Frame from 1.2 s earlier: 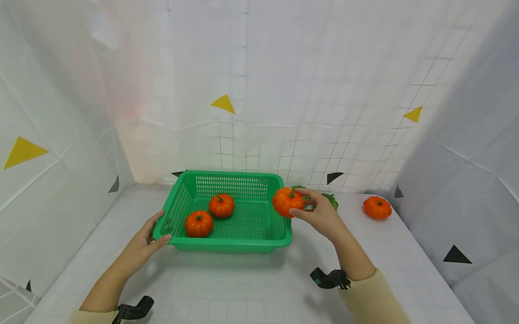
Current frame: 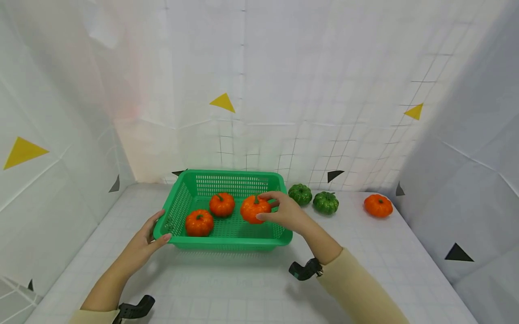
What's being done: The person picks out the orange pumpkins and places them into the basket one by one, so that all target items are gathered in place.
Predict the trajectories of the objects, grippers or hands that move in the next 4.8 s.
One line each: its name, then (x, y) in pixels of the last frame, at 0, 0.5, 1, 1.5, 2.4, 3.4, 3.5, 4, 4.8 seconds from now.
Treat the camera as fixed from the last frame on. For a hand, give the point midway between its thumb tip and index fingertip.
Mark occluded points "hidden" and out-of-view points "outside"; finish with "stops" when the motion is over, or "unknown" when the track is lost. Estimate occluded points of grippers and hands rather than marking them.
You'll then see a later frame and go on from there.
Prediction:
orange pumpkin: (255, 210) (245, 216) (242, 221) stops
right hand: (262, 207) (251, 213) (247, 218) (250, 219) (249, 215) (284, 207) (289, 207) (311, 207) (351, 204)

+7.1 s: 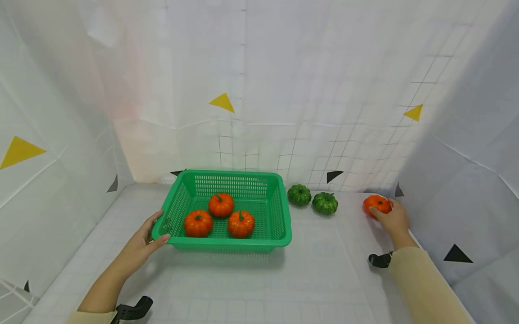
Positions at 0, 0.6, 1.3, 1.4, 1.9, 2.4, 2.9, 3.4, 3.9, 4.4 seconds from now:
orange pumpkin: (377, 206) (374, 207) (367, 210) (366, 211) (365, 213) (362, 213) (353, 211) (342, 208) (323, 204) (307, 200)
right hand: (388, 204) (386, 206) (376, 207) (376, 208) (374, 210) (370, 210) (361, 209) (349, 206) (332, 202) (315, 199)

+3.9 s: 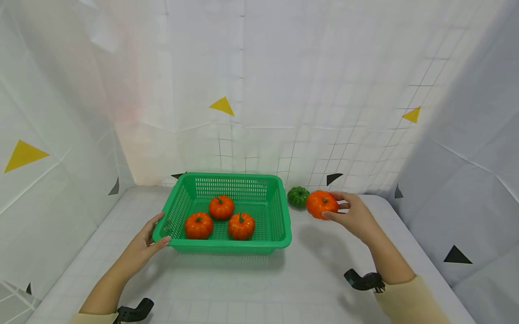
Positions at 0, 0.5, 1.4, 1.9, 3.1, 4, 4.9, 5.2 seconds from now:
orange pumpkin: (322, 205) (306, 202) (279, 194) (266, 192) (251, 198) (247, 205) stops
right hand: (331, 204) (315, 201) (286, 190) (273, 188) (257, 193) (255, 201) (254, 201) (254, 197)

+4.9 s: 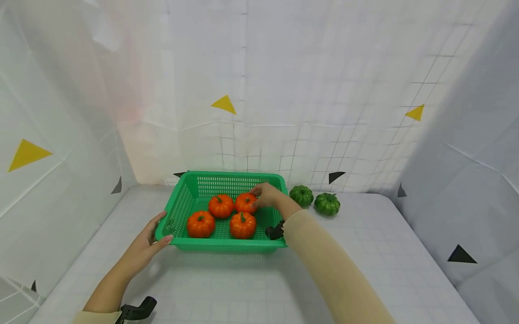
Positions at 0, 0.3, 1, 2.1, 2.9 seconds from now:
right hand: (255, 200) (256, 196) (265, 191) (292, 204) (313, 218)

